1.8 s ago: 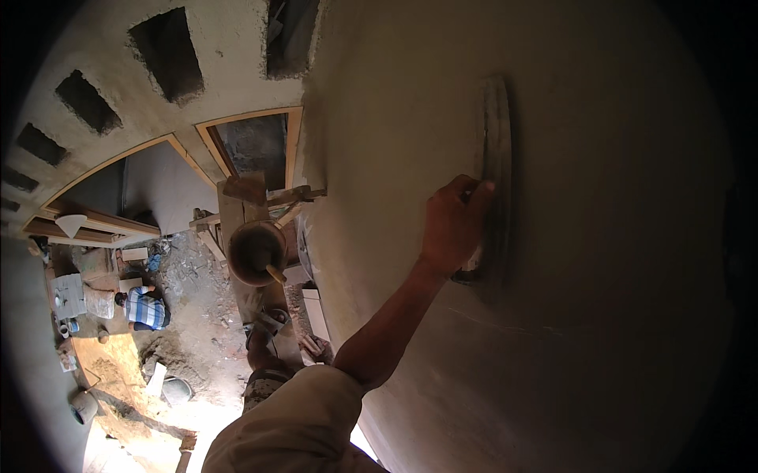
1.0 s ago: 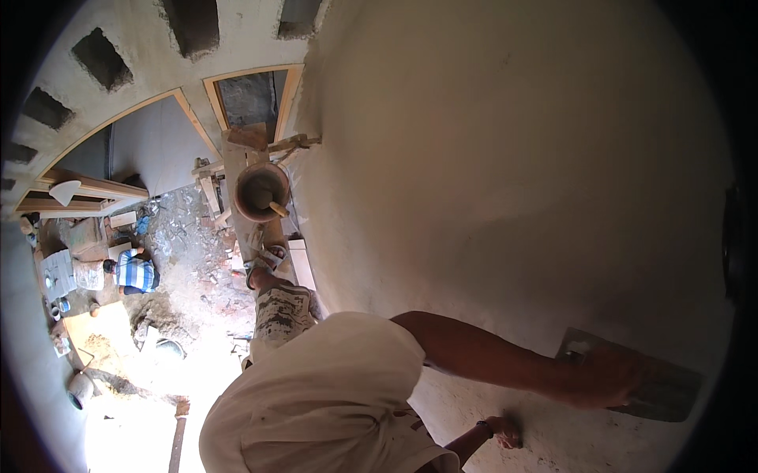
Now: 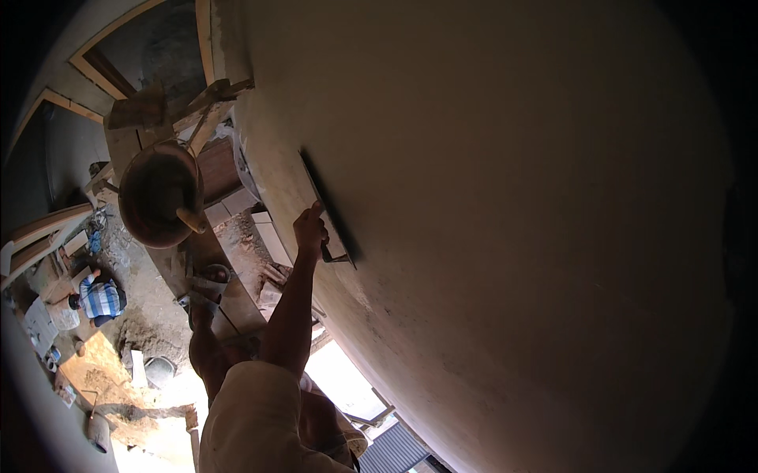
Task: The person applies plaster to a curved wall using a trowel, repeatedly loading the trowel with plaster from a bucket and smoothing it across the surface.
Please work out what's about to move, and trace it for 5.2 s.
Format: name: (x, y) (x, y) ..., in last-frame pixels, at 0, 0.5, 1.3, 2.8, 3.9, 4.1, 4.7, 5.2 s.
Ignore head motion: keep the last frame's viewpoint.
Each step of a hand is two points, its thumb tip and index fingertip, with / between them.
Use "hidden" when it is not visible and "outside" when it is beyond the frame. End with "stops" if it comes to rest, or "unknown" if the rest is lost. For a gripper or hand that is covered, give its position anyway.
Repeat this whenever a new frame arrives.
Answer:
right hand: (575, 449)/(586, 451) (571, 468)/(574, 469) outside unknown

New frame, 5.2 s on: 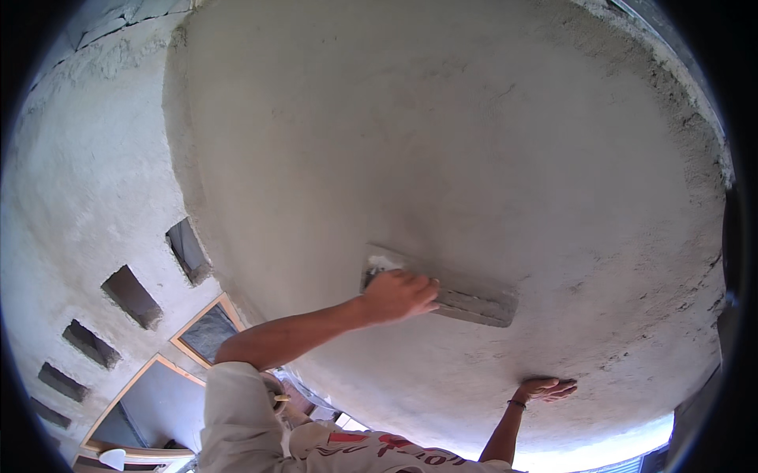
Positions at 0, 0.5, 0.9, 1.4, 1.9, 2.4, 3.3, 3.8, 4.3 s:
rectangular steel finishing trowel: (441, 290) (488, 144) (434, 333) (435, 143) (469, 353) (356, 344) (367, 367) (473, 344) (355, 401)
left hand: (433, 302)/(434, 280) (455, 162)/(440, 130) (431, 348)/(432, 334) (506, 101)/(483, 63) (468, 368)/(474, 353) (350, 343)/(355, 344) (356, 364)/(358, 366) (479, 361)/(466, 345) (350, 400)/(353, 401)
right hand: (556, 381)/(576, 383) (560, 386)/(580, 388) (555, 383)/(576, 384) (554, 380)/(574, 382) (559, 381)/(579, 384) (564, 379)/(586, 381) (579, 374)/(598, 375) (568, 370)/(591, 370) unknown

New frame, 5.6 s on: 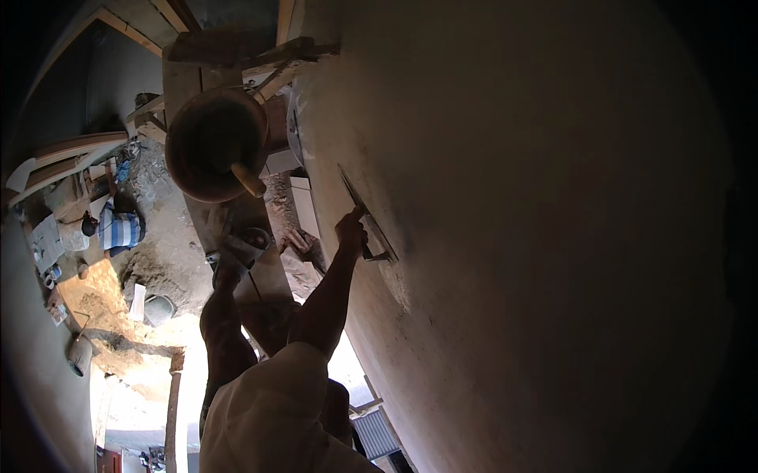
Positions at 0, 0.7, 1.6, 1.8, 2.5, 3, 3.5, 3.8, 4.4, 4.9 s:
rectangular steel finishing trowel: (368, 216) (711, 339) hidden hidden hidden outside outside (108, 234) (184, 108) (209, 93)
wooden-handled scooping trowel: (238, 170) (238, 170) (238, 170) (238, 170) (238, 170) (238, 170) (238, 170) (238, 170) (238, 170) (266, 165)
left hand: (359, 207)/(363, 214) (673, 386)/(683, 348) unknown

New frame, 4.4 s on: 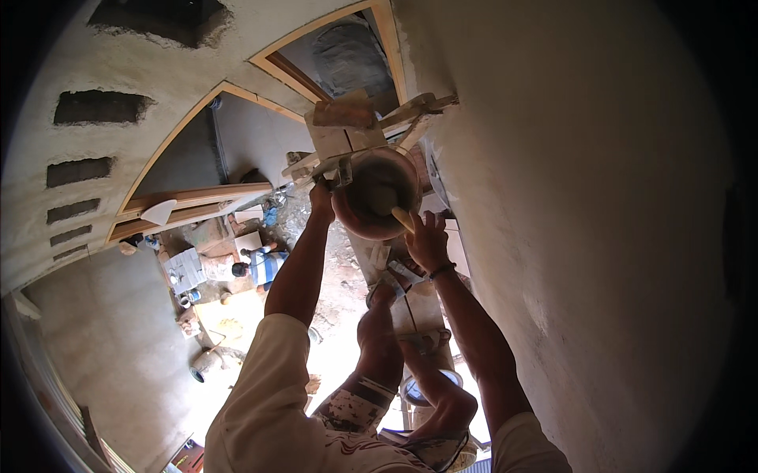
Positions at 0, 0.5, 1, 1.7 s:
rectangular steel finishing trowel: (332, 166) (351, 153) (369, 149) (402, 157)
wooden-handled scooping trowel: (397, 212) (413, 208) (420, 213) (420, 210)
left hand: (323, 176)/(331, 180) (348, 154)/(351, 152) (365, 151)/(366, 148) (396, 156)/(401, 153)
right hand: (411, 233)/(418, 212) (427, 223)/(428, 205) stops

